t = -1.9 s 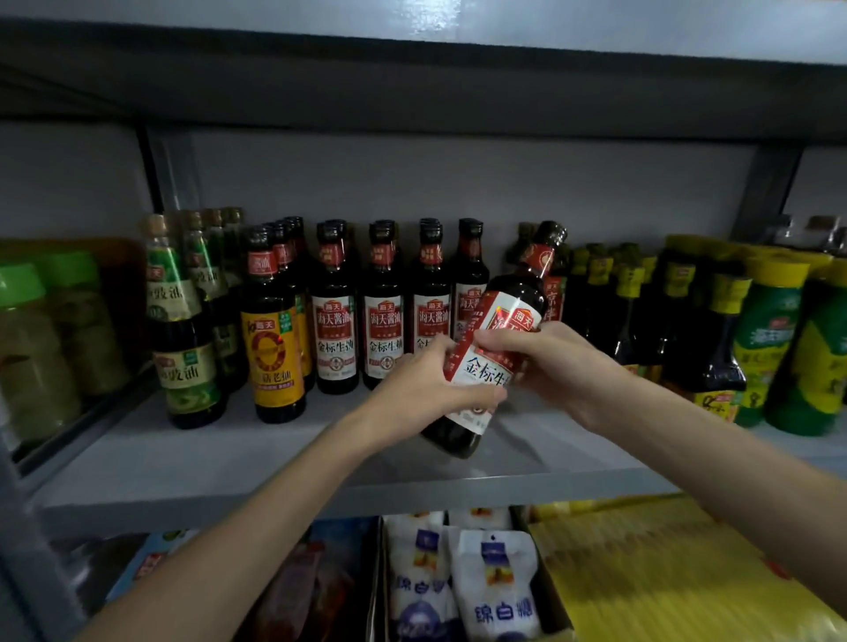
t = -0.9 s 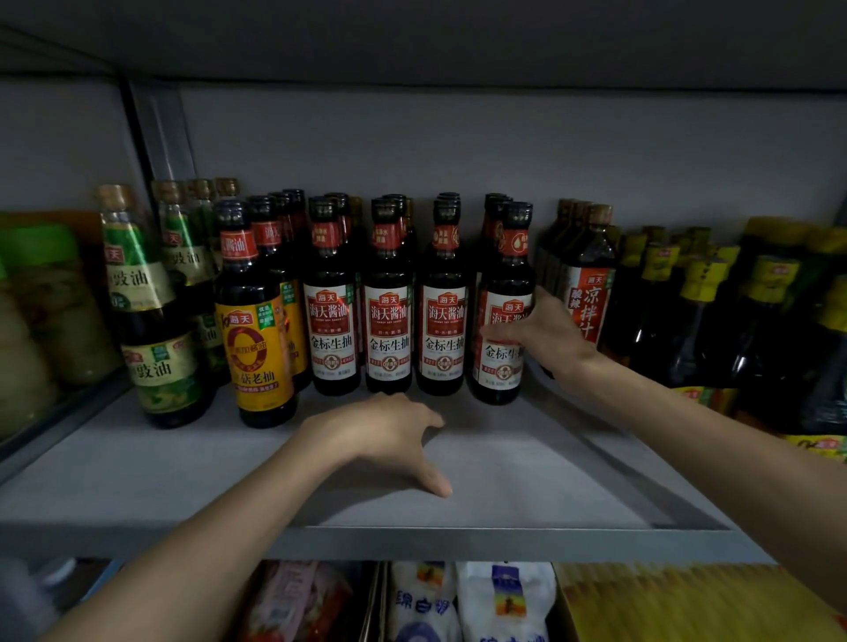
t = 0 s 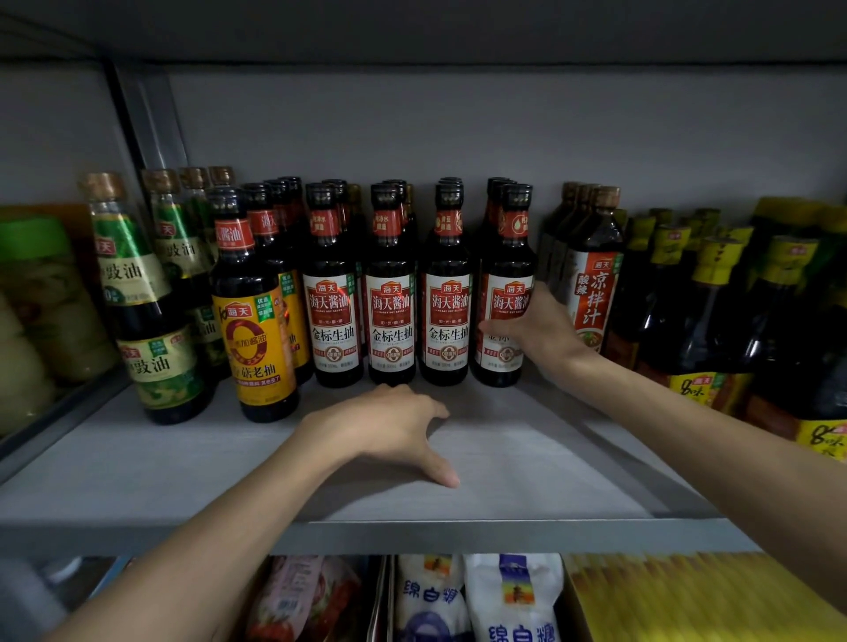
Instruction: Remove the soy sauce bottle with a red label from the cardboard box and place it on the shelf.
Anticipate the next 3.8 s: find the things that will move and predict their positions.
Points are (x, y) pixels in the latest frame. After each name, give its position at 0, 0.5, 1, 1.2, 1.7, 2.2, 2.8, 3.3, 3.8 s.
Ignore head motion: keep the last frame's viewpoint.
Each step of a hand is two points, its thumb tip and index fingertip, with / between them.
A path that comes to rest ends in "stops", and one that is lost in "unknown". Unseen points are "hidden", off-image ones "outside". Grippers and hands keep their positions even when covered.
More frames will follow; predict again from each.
left hand: (462, 481)/(452, 403) (461, 482)/(452, 404) (473, 464)/(459, 408) (535, 476)/(534, 442) outside outside outside outside outside
right hand: (476, 330)/(502, 295) (481, 326)/(510, 290) (504, 361)/(537, 334) (568, 429)/(563, 406) outside outside outside outside outside

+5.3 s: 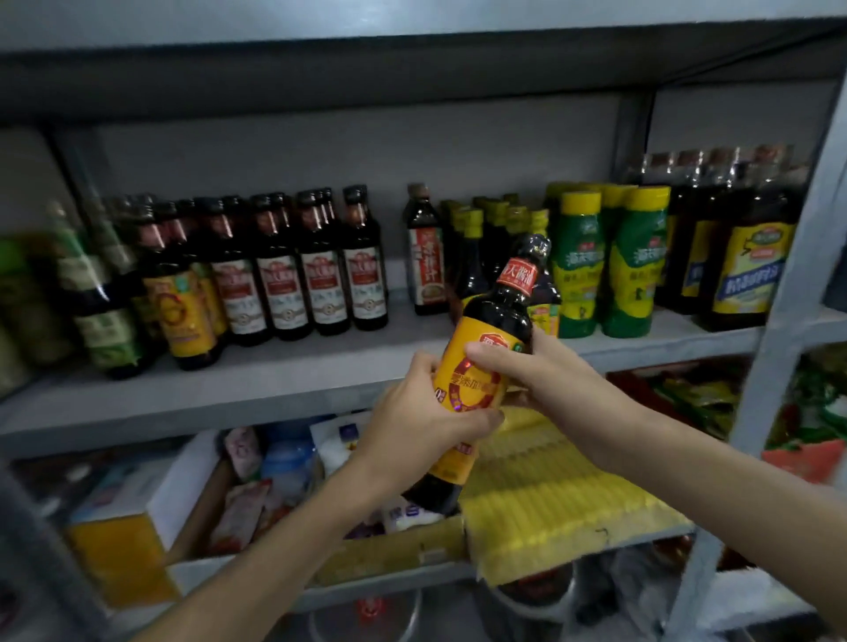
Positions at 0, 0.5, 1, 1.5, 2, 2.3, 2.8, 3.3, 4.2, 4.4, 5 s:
yellow-label soy sauce bottle: (476, 373) (239, 318) (219, 302) (194, 306) (192, 317) (199, 316) (204, 313) (207, 312) (194, 320) stops
left hand: (495, 414)/(453, 376) (229, 351)/(192, 314) (193, 337)/(183, 300) (154, 354)/(161, 324) (166, 359)/(162, 330) (167, 357)/(165, 327) (168, 353)/(161, 320) (165, 357)/(154, 321) (518, 551)/(517, 547) outside outside
right hand: (455, 349)/(458, 338) (175, 330)/(192, 338) (165, 308)/(173, 296) (127, 330)/(164, 293) (120, 336)/(162, 305) (132, 336)/(168, 301) (138, 333)/(173, 294) (132, 337)/(172, 299) (564, 581)/(550, 584) outside outside

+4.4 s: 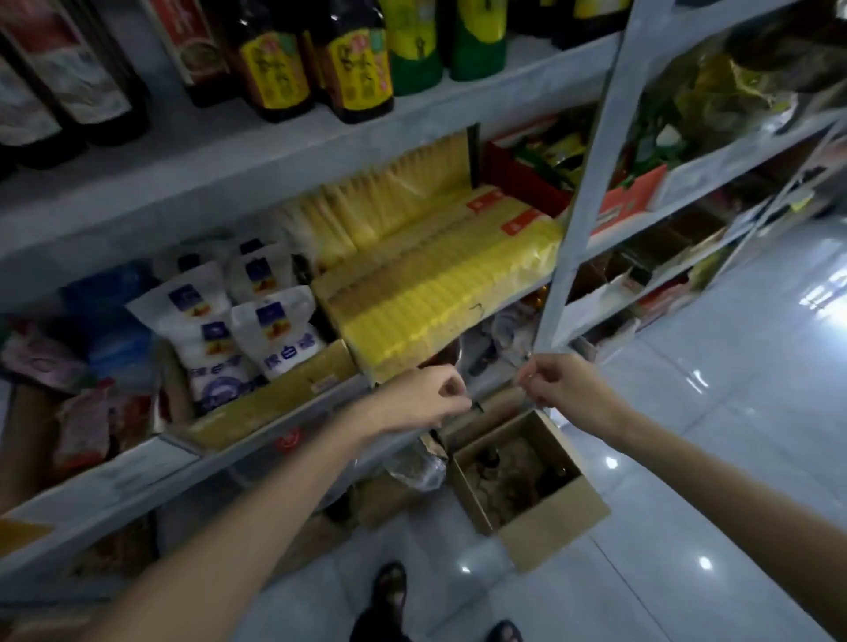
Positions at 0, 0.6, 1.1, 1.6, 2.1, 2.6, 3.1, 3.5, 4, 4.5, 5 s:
red-label soy sauce bottle: (488, 461) (488, 461) (484, 449) (508, 458) (552, 399) (537, 220) outside hidden outside outside outside
left hand: (476, 400)/(470, 396) (481, 464)/(474, 465) (460, 484)/(455, 481) (482, 487)/(464, 467) (543, 437)/(529, 399) (511, 319)/(479, 231) outside outside outside outside outside
right hand: (533, 390)/(522, 394) (525, 460)/(528, 460) (483, 449)/(489, 446) (521, 454)/(522, 457) (575, 374)/(579, 385) (557, 99)/(535, 114) outside outside outside outside outside

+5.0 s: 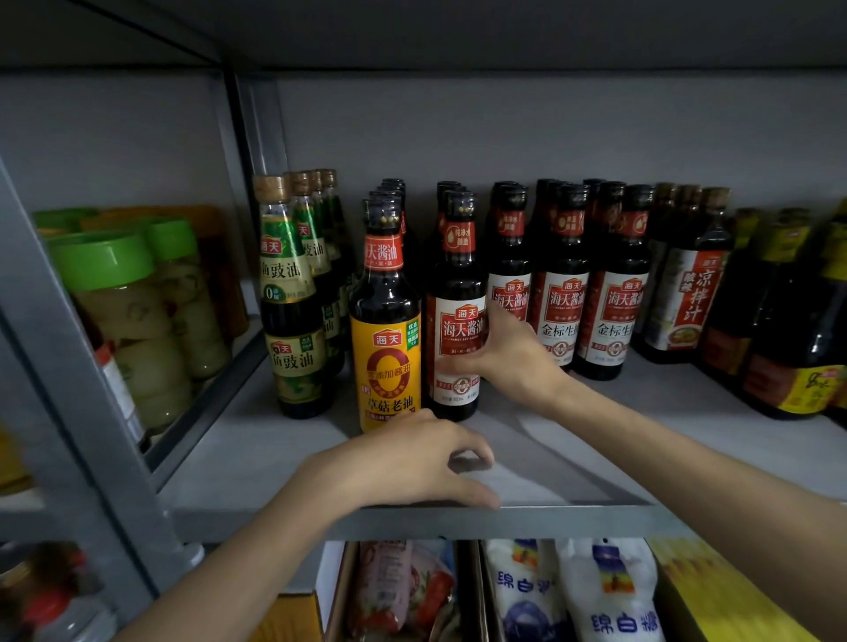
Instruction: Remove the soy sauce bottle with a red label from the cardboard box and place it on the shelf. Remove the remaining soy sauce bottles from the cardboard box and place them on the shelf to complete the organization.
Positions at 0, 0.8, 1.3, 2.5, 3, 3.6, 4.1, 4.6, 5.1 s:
left hand: (505, 500)/(497, 457) (503, 500)/(492, 458) (652, 494)/(648, 476) outside outside outside outside outside outside
right hand: (436, 367)/(454, 320) (434, 366)/(458, 319) (669, 434)/(670, 414) outside outside outside outside outside outside

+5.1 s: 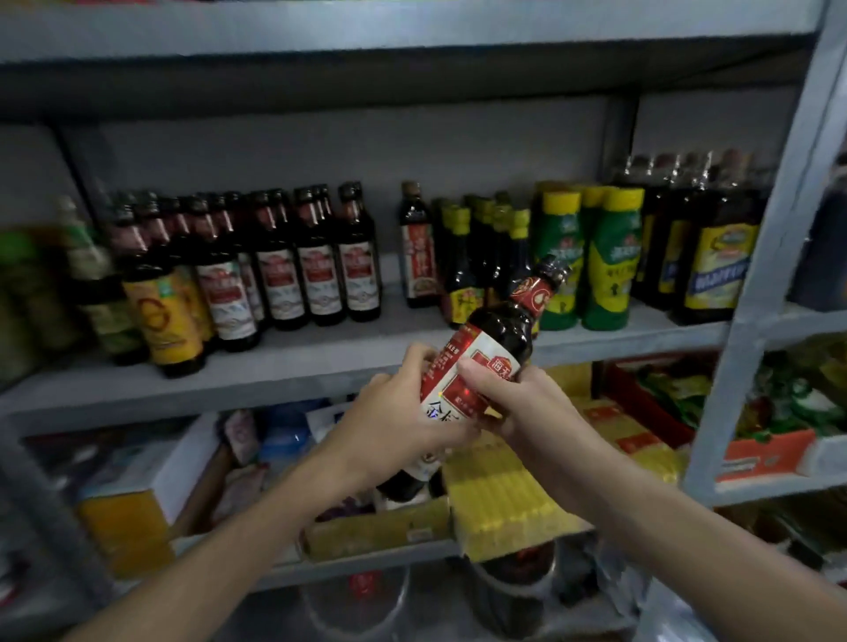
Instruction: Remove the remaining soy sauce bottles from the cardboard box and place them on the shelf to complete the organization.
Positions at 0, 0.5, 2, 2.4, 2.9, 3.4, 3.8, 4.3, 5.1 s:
red-label soy sauce bottle: (470, 377) (266, 261) (271, 278) (270, 276) (262, 275) (230, 269) (230, 269) (230, 269) (265, 271)
left hand: (482, 434)/(457, 369) (249, 332)/(242, 275) (253, 375)/(267, 346) (252, 377)/(264, 351) (221, 345)/(228, 340) (158, 318)/(143, 292) (163, 321)/(145, 292) (167, 315)/(159, 294) (255, 324)/(252, 310)
right hand: (458, 369)/(448, 371) (222, 273)/(251, 254) (255, 312)/(279, 287) (258, 310)/(281, 286) (251, 308)/(295, 286) (155, 347)/(186, 313) (159, 346)/(186, 312) (211, 323)/(233, 303) (260, 324)/(284, 294)

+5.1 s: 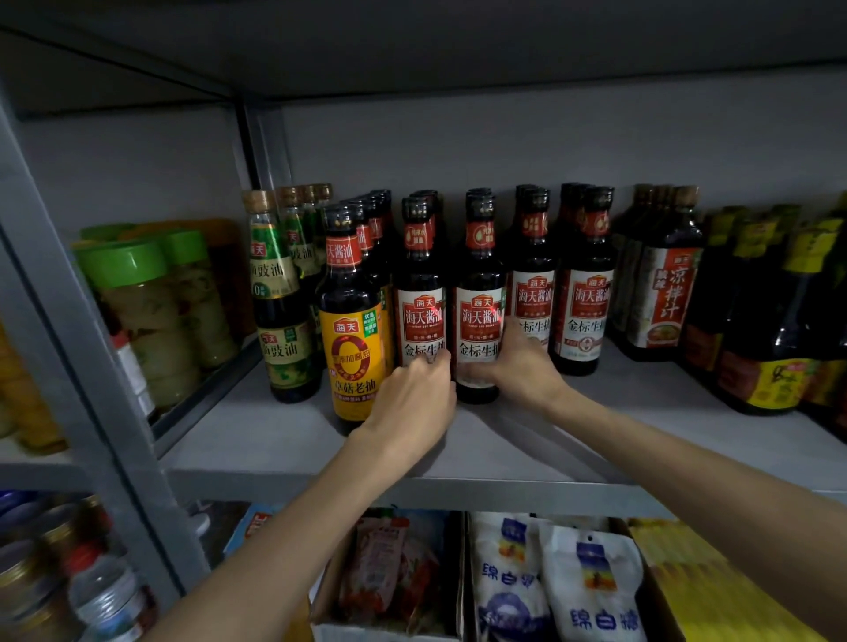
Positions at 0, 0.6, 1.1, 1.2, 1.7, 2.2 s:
left hand: (458, 376)/(450, 354) (492, 381)/(484, 366) (571, 374)/(561, 348) (571, 368)/(559, 347) (567, 363)/(557, 345) (578, 378)/(555, 354)
right hand: (455, 373)/(482, 332) (472, 376)/(498, 339) (575, 348)/(596, 323) (567, 348)/(589, 322) (560, 349)/(586, 322) (574, 370)/(591, 337)

